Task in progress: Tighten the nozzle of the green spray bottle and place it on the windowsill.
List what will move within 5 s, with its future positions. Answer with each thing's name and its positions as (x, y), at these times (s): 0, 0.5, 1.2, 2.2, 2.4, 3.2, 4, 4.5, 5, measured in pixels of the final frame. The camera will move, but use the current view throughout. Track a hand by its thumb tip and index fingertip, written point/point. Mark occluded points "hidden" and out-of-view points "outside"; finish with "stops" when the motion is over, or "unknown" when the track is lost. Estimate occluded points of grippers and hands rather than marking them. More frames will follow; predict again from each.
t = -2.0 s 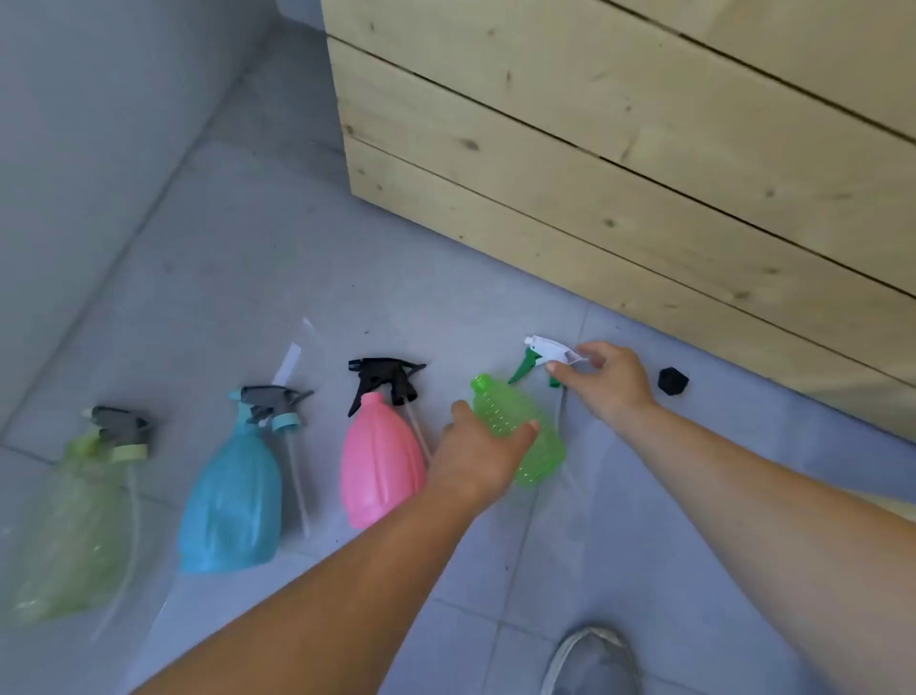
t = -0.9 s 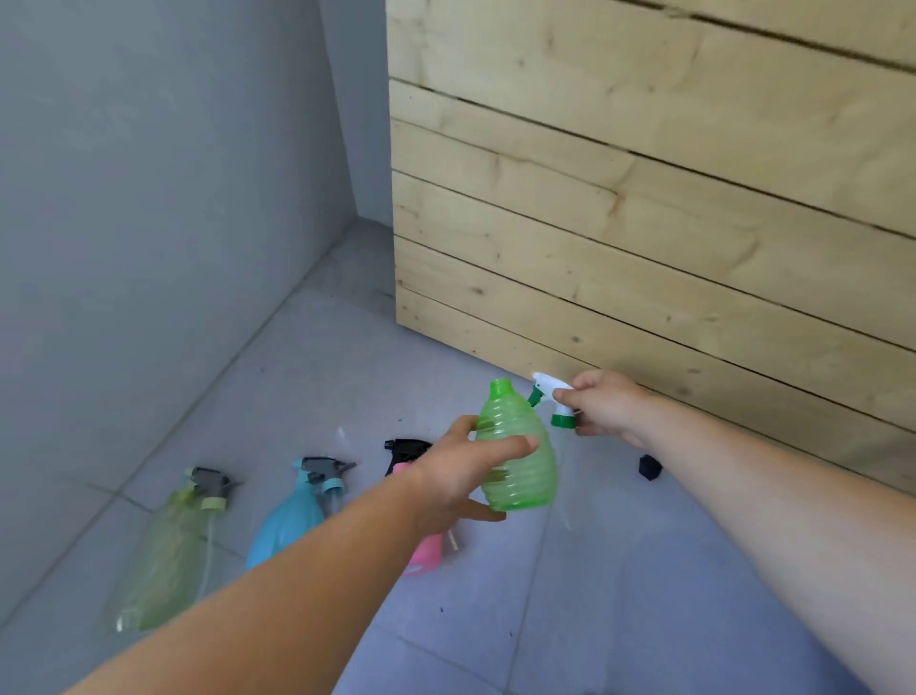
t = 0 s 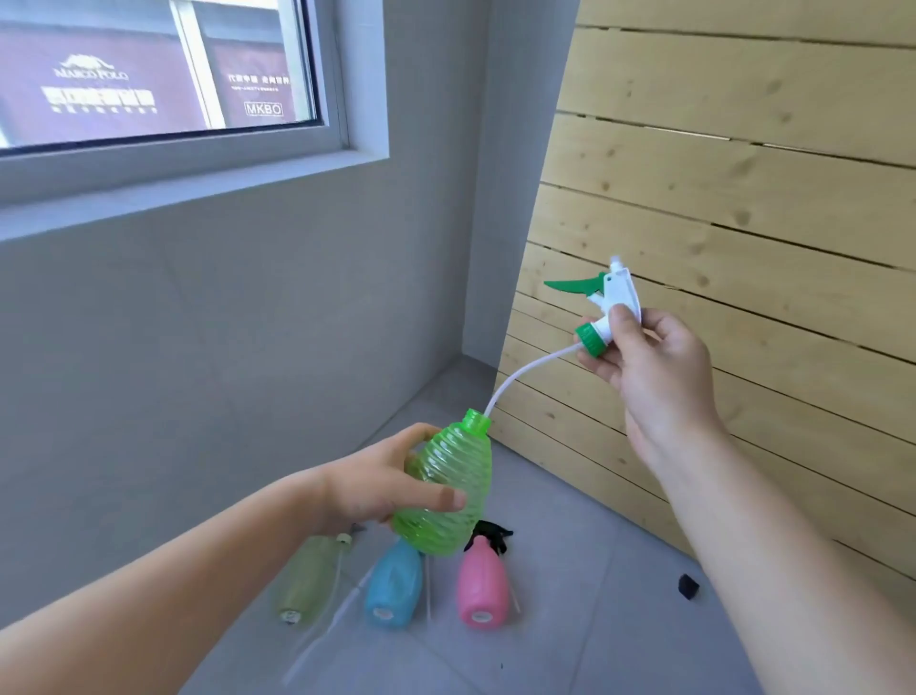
green ribbed bottle: (447, 484) (466, 476) (462, 490) (475, 475) (471, 472) (495, 455) (490, 456) (490, 451) (499, 456)
white and green spray nozzle: (613, 297) (527, 363) (525, 372) (543, 378) (540, 372) (564, 368) (559, 370) (549, 361) (522, 340)
left hand: (464, 503)/(458, 452) (477, 492)/(484, 442) (464, 487)/(500, 464) (495, 483)/(491, 462) (487, 473)/(490, 463) (522, 475)/(501, 434) (517, 474)/(499, 433) (521, 464)/(499, 428) (527, 472)/(512, 450)
right hand: (620, 309)/(610, 321) (531, 379)/(519, 373) (513, 412)/(510, 385) (523, 411)/(522, 378) (528, 419)/(521, 378) (533, 391)/(534, 388) (528, 405)/(528, 388) (524, 394)/(525, 394) (523, 379)/(508, 374)

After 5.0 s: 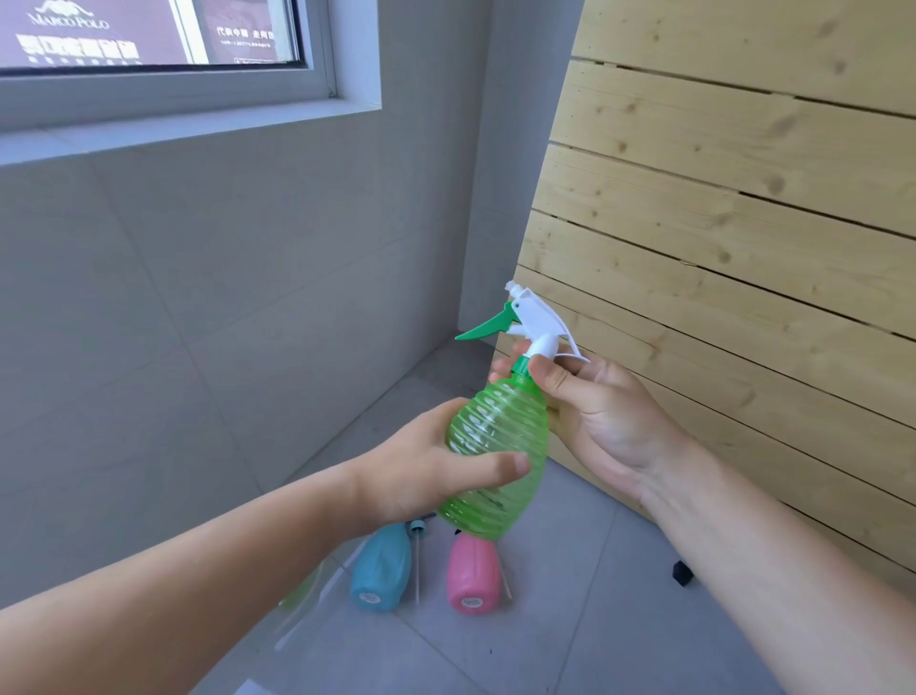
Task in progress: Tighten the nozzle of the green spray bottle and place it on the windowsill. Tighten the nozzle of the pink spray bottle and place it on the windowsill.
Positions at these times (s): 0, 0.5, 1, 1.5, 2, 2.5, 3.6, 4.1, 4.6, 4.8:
green ribbed bottle: (498, 453) (514, 448) (506, 430) (424, 306) (294, 58) (263, 60) stops
white and green spray nozzle: (532, 317) (554, 315) (544, 300) (404, 133) outside outside stops
left hand: (529, 469)/(511, 440) (542, 447)/(523, 427) (538, 413)/(504, 410) (412, 296)/(419, 281) (282, 56)/(287, 55) (255, 43)/(232, 32) (389, 224)/(374, 229) (471, 499)/(443, 492) (494, 540)/(456, 547) (491, 548)/(459, 556)
right hand: (527, 361)/(510, 355) (550, 350)/(525, 346) (537, 340)/(519, 340) (444, 310)/(434, 257) (295, 62)/(321, 15) (270, 59)/(283, 27) (417, 255)/(413, 254) (490, 476)/(490, 477) (477, 513)/(491, 510) (479, 518)/(493, 515)

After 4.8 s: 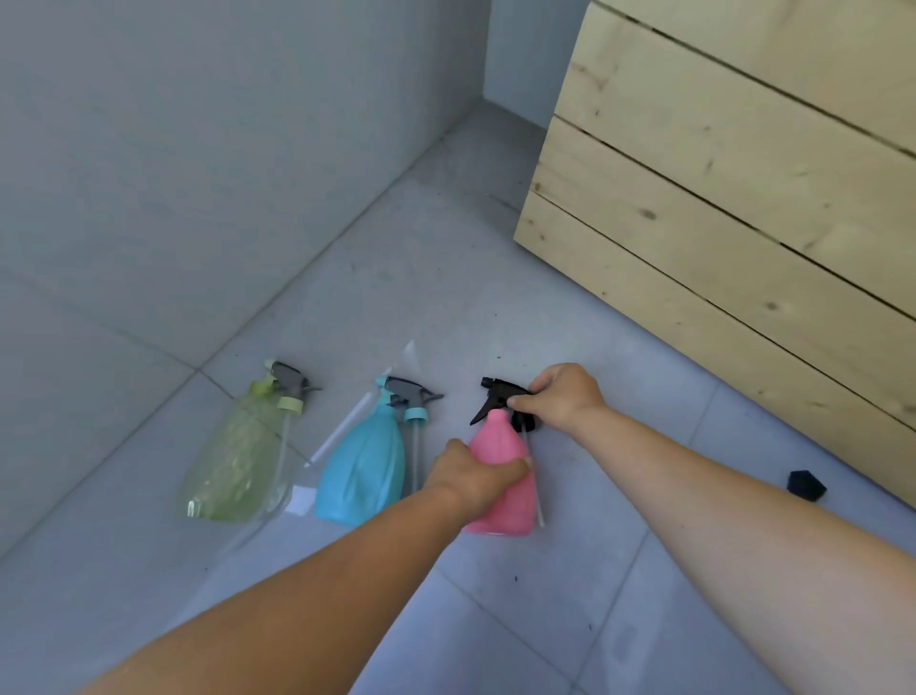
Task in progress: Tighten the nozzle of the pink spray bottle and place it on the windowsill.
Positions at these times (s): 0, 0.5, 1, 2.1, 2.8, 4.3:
pink bottle: (502, 476) (506, 493) outside hidden hidden hidden
black spray nozzle: (507, 398) (521, 395) (672, 153) hidden hidden hidden
left hand: (525, 460)/(477, 457) (530, 475)/(482, 458) (616, 555)/(508, 372) unknown
right hand: (509, 405)/(529, 399) (518, 398)/(538, 393) (668, 171)/(687, 182) unknown

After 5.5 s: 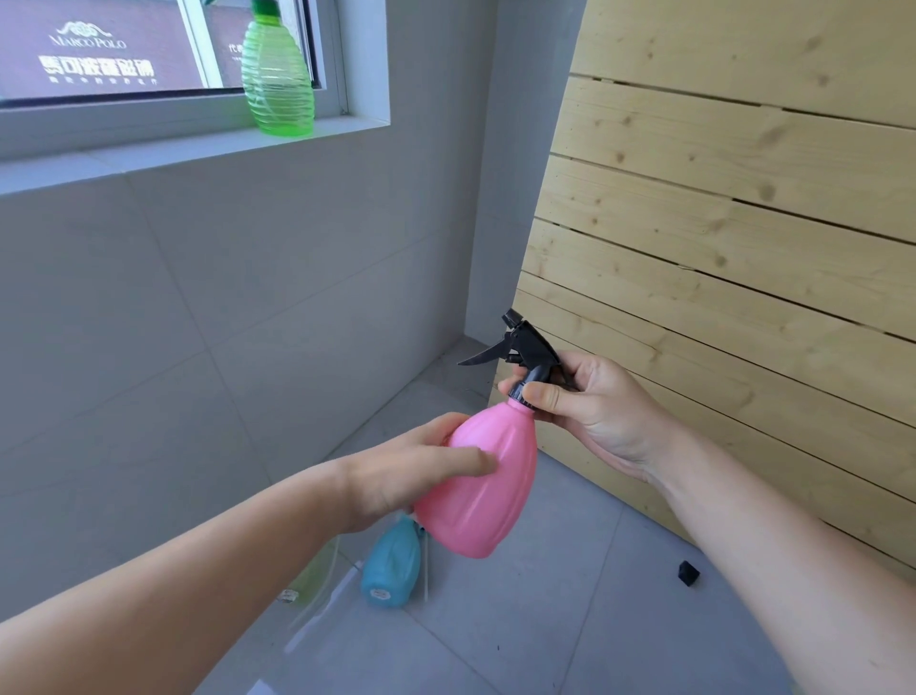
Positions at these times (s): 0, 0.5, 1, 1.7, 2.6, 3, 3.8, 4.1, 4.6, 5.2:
pink bottle: (482, 479) (489, 476) (490, 475) (494, 477) (492, 469) stops
left hand: (501, 470)/(503, 436) (506, 471)/(490, 453) (526, 473)/(489, 450) (514, 461)/(495, 457) (526, 457)/(492, 444) (531, 462)/(488, 439) (523, 451)/(492, 445) (526, 462)/(489, 449) (522, 445)/(507, 446) (530, 463)/(498, 432)
right hand: (522, 393)/(511, 374) (525, 386)/(513, 370) (519, 382)/(513, 376) (514, 380)/(510, 376) (516, 374)/(510, 371) (515, 377)/(509, 374) (518, 375)/(513, 370) (518, 375)/(511, 369) (522, 366)/(516, 367) (514, 362)/(507, 362)

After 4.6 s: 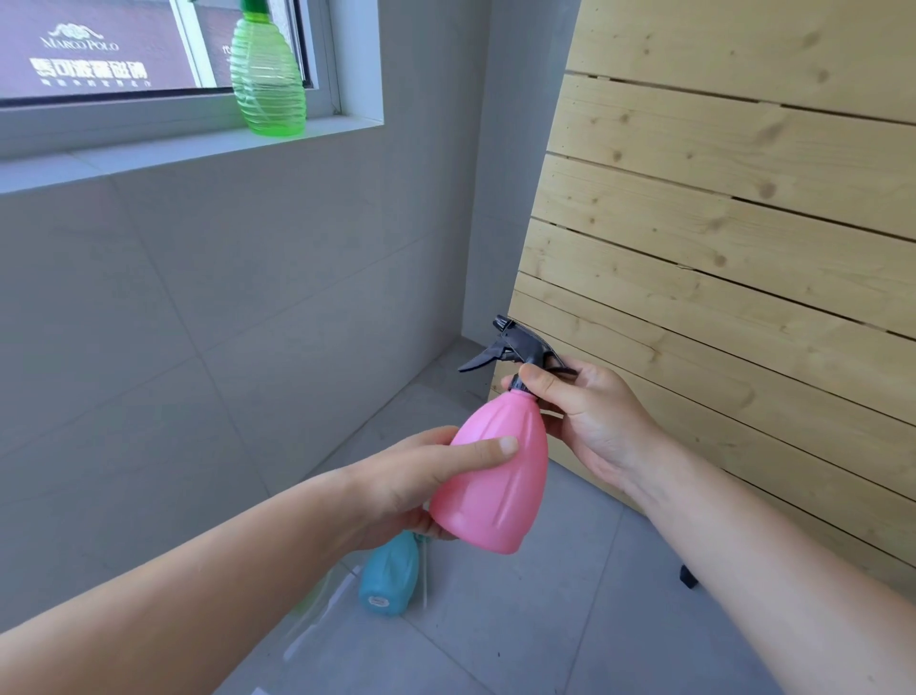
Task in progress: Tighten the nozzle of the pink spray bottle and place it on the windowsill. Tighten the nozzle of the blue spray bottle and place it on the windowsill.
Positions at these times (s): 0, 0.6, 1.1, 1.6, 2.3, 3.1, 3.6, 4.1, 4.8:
pink bottle: (494, 471) (491, 471) (485, 459) (438, 382) (191, 93) (183, 84) stops
black spray nozzle: (520, 345) (511, 341) (522, 332) (431, 240) outside outside outside stops
left hand: (521, 452)/(505, 452) (530, 471)/(496, 438) (523, 465)/(481, 431) (441, 368)/(433, 358) (172, 68)/(165, 73) (176, 73)/(135, 64) (164, 87)/(112, 64) (383, 433)/(362, 432) (410, 554)/(384, 559)
right hand: (520, 370)/(514, 371) (511, 366)/(505, 366) (520, 360)/(510, 363) (478, 353)/(457, 336) (205, 69)/(205, 30) (186, 78)/(211, 34) (268, 136)/(280, 112) (417, 419)/(419, 419) (412, 519)/(431, 525)

